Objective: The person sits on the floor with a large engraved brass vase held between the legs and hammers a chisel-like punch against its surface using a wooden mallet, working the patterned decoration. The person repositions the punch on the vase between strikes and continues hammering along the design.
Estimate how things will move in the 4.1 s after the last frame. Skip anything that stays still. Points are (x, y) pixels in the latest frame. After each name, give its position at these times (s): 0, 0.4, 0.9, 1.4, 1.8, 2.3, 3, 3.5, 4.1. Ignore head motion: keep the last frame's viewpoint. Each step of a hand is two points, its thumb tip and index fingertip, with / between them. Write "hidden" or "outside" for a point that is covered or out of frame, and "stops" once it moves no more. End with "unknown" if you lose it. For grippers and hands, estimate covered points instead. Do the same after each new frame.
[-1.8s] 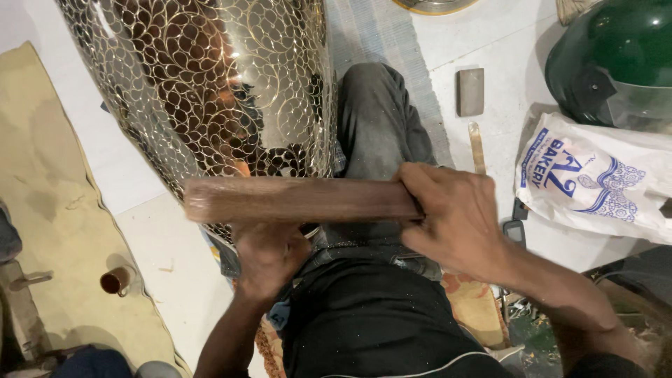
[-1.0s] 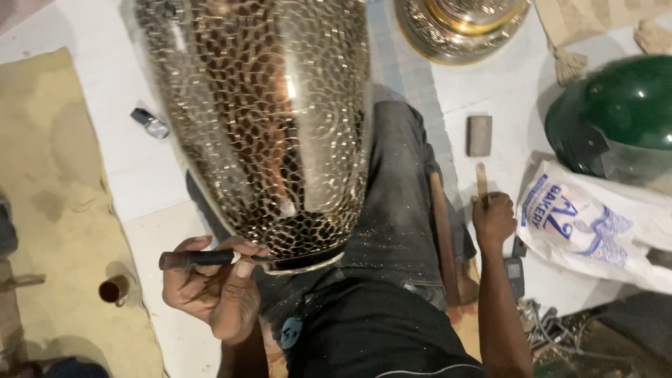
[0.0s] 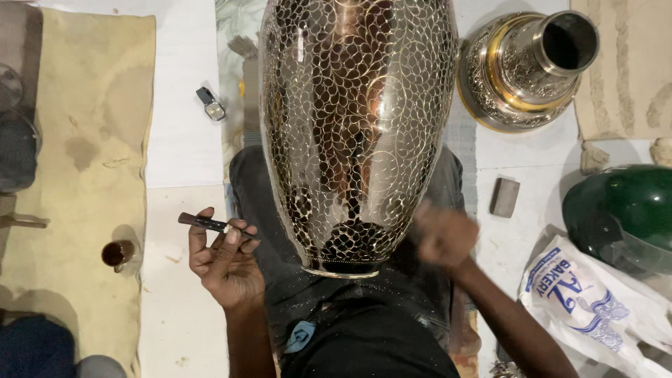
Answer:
wooden mallet: (458, 315) (458, 315) (458, 315) (458, 315) (458, 315) (458, 315) (458, 315) (458, 315) (503, 255)
dark metal punch: (214, 226) (206, 227) (191, 222) (177, 250) (169, 258) (190, 235) (302, 215) (437, 213) (449, 205)
small flat wooden-handled brush: (422, 216) (376, 257) (330, 256) (291, 228) (299, 211) (310, 187) (411, 252) (501, 249) (509, 247)
left hand: (231, 230)/(213, 210) (221, 232)/(202, 212) (202, 220)/(184, 202) (187, 239)/(170, 230) (180, 245)/(162, 238) (199, 227)/(182, 216) (323, 231)/(306, 195) (432, 224)/(449, 200) (420, 216)/(455, 186)
right hand: (418, 226)/(412, 229) (387, 231)/(359, 232) (364, 225)/(301, 234) (315, 226)/(284, 217) (264, 225)/(263, 222) (311, 207)/(275, 198) (436, 230)/(429, 227) (480, 257)/(495, 241) (471, 279)/(475, 268)

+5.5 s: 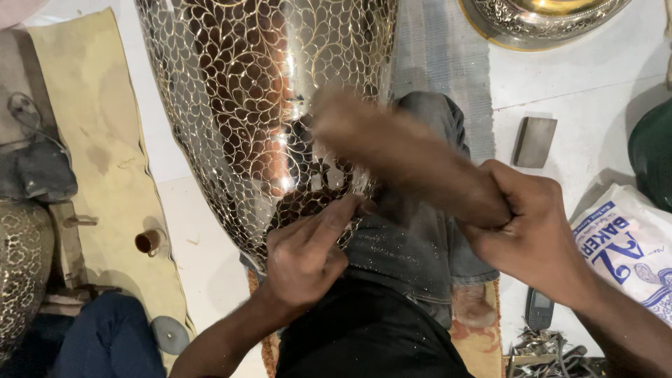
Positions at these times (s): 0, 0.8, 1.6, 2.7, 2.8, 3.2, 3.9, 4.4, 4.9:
wooden mallet: (415, 160) (398, 146) (361, 201) (356, 182) (473, 99) (366, 176) (354, 184) (361, 165) (368, 131)
dark metal punch: (362, 207) (360, 209) hidden hidden (358, 208) hidden hidden (342, 212) (339, 216)
left hand: (327, 241)/(351, 193) (327, 242)/(344, 198) (324, 240)/(343, 211) (328, 247)/(338, 202) (327, 246)/(338, 198) (320, 247)/(335, 206) (326, 248)/(337, 200) (315, 231)/(325, 197) (309, 234)/(317, 196)
right hand: (476, 225)/(481, 196) (461, 227)/(464, 198) (457, 225)/(459, 195) (442, 215)/(456, 196) (429, 209)/(452, 202) (436, 211)/(442, 193) (440, 227)/(444, 200) (444, 216)/(446, 190) (423, 204)/(429, 178)

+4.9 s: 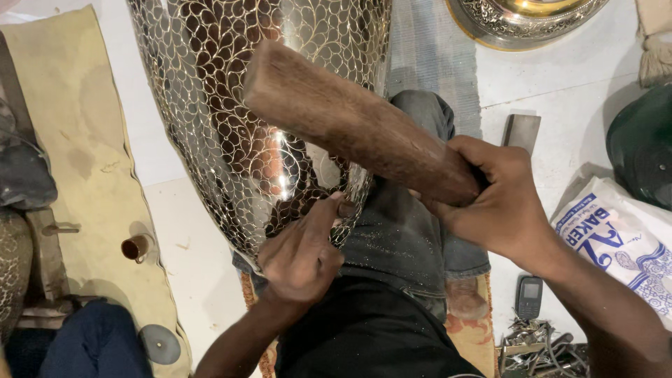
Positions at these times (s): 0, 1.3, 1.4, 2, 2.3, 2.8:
wooden mallet: (365, 128) (310, 206) (318, 202) (314, 177) (356, 146) (358, 152)
left hand: (314, 230)/(324, 190) (314, 246)/(321, 222) (315, 244)/(320, 220) (312, 243)/(318, 208) (310, 243)/(318, 204) (308, 247)/(320, 209)
right hand: (426, 196)/(431, 170) (424, 225)/(421, 195) (416, 230)/(418, 195) (425, 225)/(437, 196) (430, 226)/(437, 196) (428, 231)/(429, 202)

